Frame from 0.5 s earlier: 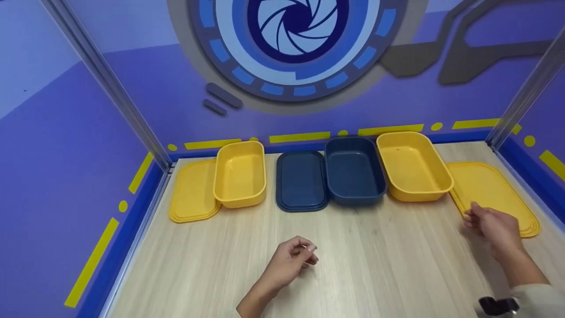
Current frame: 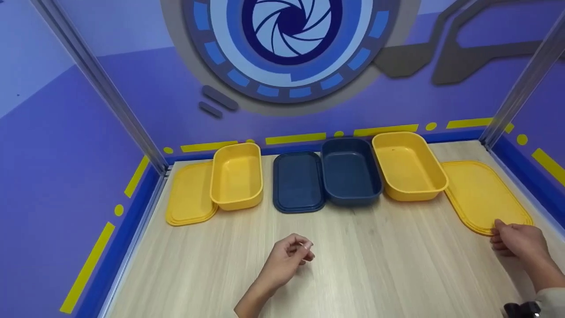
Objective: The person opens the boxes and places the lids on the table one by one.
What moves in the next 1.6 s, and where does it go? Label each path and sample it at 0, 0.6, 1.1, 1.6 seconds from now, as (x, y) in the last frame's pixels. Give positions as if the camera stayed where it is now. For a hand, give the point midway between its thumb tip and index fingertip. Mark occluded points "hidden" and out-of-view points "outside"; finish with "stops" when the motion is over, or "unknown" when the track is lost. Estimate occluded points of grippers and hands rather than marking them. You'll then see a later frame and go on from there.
large yellow lid: (485, 196) (482, 192) (475, 182) hidden
right hand: (497, 231) (499, 233) (485, 222) unknown

